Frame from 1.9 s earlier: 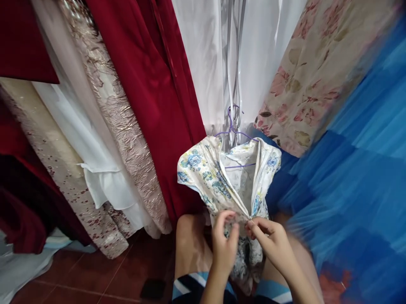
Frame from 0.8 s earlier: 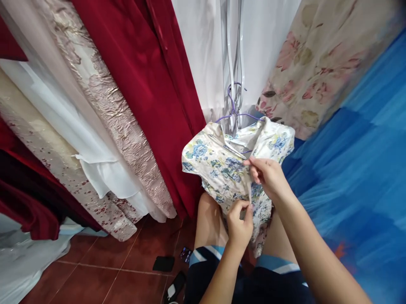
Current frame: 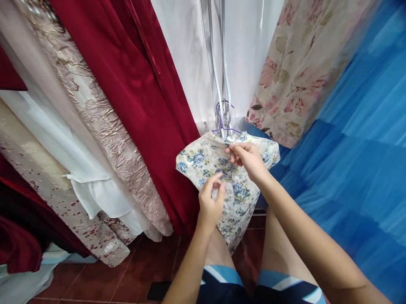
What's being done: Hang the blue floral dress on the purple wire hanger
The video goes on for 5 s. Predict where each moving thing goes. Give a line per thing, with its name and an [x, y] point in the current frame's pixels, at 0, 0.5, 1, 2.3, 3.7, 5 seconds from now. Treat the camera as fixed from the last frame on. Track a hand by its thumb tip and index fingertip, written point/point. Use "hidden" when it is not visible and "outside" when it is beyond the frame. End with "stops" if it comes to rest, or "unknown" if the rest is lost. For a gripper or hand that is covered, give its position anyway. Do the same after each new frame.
blue floral dress: [230, 182] [232, 178] [233, 183] [267, 205] [224, 182] [198, 225]
purple wire hanger: [225, 131] [225, 131] [225, 131] [225, 131] [215, 127] [197, 164]
left hand: [223, 185]/[224, 175] [206, 133]/[208, 136] unknown
right hand: [230, 145]/[226, 153] [230, 158]/[230, 167] [237, 189]/[239, 197] [281, 152]/[282, 152] [236, 134]/[242, 139] [257, 167]/[252, 177]

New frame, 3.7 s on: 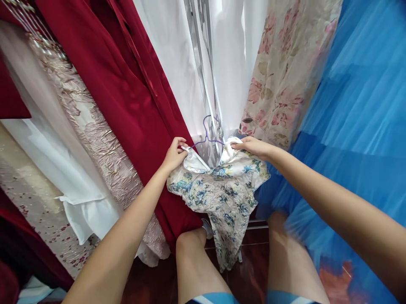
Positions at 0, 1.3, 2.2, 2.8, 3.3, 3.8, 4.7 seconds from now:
blue floral dress: [221, 196] [196, 244] [227, 205] [222, 204] [238, 205] [239, 195] [236, 201]
purple wire hanger: [208, 145] [190, 184] [226, 148] [229, 150] stops
left hand: [186, 153]/[185, 143] [241, 169]/[247, 174] [205, 217]/[200, 209] [201, 230]/[198, 223] [229, 233]/[226, 226] [248, 232]/[252, 234] [225, 158]/[227, 155]
right hand: [229, 148]/[235, 153] [251, 180]/[247, 189] [278, 150]/[273, 153] [236, 222]/[237, 222] [242, 226]/[250, 236] [245, 194]/[255, 210] [230, 157]/[235, 164]

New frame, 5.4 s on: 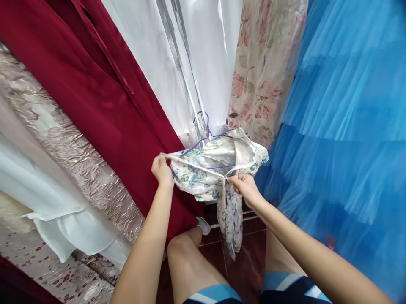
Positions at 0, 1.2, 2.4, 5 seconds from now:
blue floral dress: [222, 179] [251, 236] [216, 191] [203, 215]
left hand: [163, 151]/[167, 151] [250, 203]/[253, 206] [179, 162]/[182, 162] unknown
right hand: [228, 177]/[234, 186] [244, 192]/[234, 216] [231, 161]/[227, 163] [229, 226]/[227, 225]

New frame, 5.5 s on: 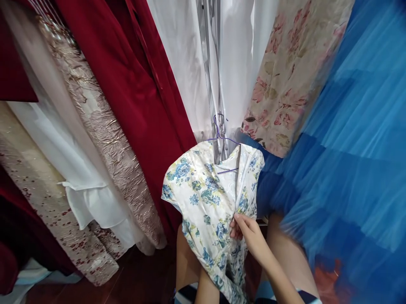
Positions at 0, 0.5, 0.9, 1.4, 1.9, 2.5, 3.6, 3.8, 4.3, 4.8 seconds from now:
blue floral dress: [214, 211] [222, 208] [226, 196] [223, 193] [219, 189] [221, 187] [239, 232] [247, 224] [229, 197] [222, 182]
right hand: [234, 214]/[231, 227] [246, 217]/[244, 231] [238, 224]/[243, 241] [228, 178]/[227, 190] [222, 145]/[221, 153] [219, 163]/[222, 172] [245, 177]/[234, 198] [259, 191]/[256, 191] [236, 148]/[239, 151] [241, 150]/[237, 150]

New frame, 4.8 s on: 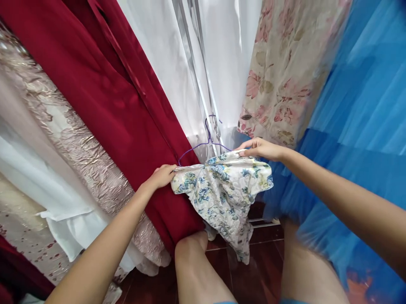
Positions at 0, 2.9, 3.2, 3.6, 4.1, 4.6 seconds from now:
blue floral dress: [223, 193] [224, 199] [227, 199] [234, 198] [230, 192] [221, 187]
right hand: [241, 155]/[236, 154] [233, 213]/[238, 223] [242, 216]/[249, 229] unknown

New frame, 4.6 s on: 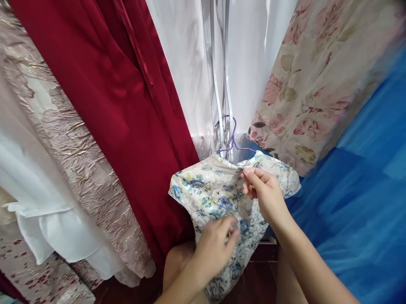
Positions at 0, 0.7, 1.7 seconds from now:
blue floral dress: [228, 204] [237, 192] [264, 221]
left hand: [235, 230]/[239, 226] [169, 159]/[171, 160] [276, 256]/[282, 243]
right hand: [244, 168]/[241, 178] [244, 202]/[255, 212] unknown

